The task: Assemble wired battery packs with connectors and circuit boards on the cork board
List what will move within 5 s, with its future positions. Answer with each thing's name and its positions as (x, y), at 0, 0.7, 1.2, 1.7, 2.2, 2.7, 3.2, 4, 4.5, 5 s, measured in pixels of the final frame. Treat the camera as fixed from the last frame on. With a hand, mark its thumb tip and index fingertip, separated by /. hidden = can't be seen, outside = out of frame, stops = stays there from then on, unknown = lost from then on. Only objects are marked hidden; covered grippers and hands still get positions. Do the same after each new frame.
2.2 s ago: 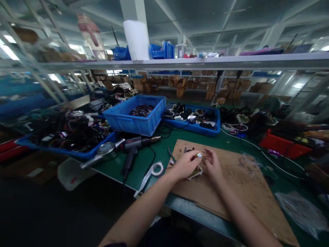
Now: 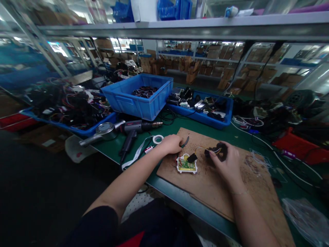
white-cased circuit board wired to a black grip: (187, 163) (186, 164) (157, 157) (154, 157) (154, 157) (156, 159) (157, 158) (160, 157) (157, 160) (157, 160)
dark-handled cutting pliers: (182, 144) (175, 131) stops
left hand: (181, 149)/(180, 147) (178, 172)/(180, 158) (139, 142)/(141, 132) (155, 164)/(156, 152) (157, 164)/(158, 152) (160, 157)/(164, 156) (164, 158)/(168, 157) (167, 153)/(168, 158) (170, 167)/(171, 155) (168, 165)/(172, 158)
right hand: (211, 152)/(220, 142) (216, 150)/(227, 142) (196, 162)/(202, 147) (196, 164)/(198, 146) (192, 173)/(192, 156) (199, 175)/(203, 155) (203, 164)/(194, 151) (195, 178)/(191, 175) (193, 169)/(193, 157) (197, 170)/(199, 159)

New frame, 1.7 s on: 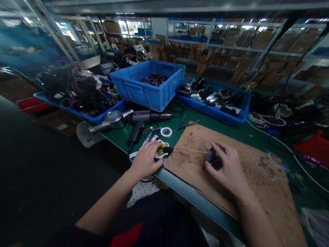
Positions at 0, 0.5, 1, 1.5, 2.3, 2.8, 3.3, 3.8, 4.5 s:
left hand: (163, 157)/(165, 146) (166, 158)/(167, 146) (169, 151)/(172, 149) (173, 152)/(176, 151) (177, 148)/(177, 152) (179, 162)/(181, 150) (177, 160)/(181, 153) (177, 160)/(179, 153) (182, 159)/(184, 153)
right hand: (208, 162)/(211, 143) (203, 171)/(204, 153) (210, 173)/(216, 153) (215, 163)/(207, 148) (206, 176)/(201, 173) (204, 167)/(204, 154) (207, 168)/(210, 157) (183, 160)/(183, 160) (186, 159)/(184, 157)

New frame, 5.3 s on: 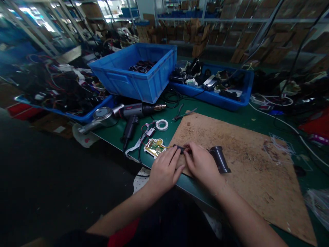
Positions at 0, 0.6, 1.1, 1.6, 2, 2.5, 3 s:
left hand: (183, 167)/(183, 150) (185, 168)/(184, 151) (186, 165)/(183, 151) (189, 172)/(182, 151) stops
right hand: (187, 153)/(184, 149) (187, 152)/(184, 150) (186, 152)/(184, 151) (211, 186)/(206, 163) (203, 180)/(201, 162) (200, 183)/(198, 159) (199, 185)/(195, 160)

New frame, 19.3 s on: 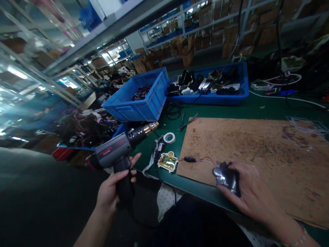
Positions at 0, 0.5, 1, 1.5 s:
gray and black heat gun: (117, 149) (138, 137) stops
left hand: (132, 171)/(132, 158) (141, 146)/(145, 141) (143, 140)/(142, 141) (183, 121)/(184, 123)

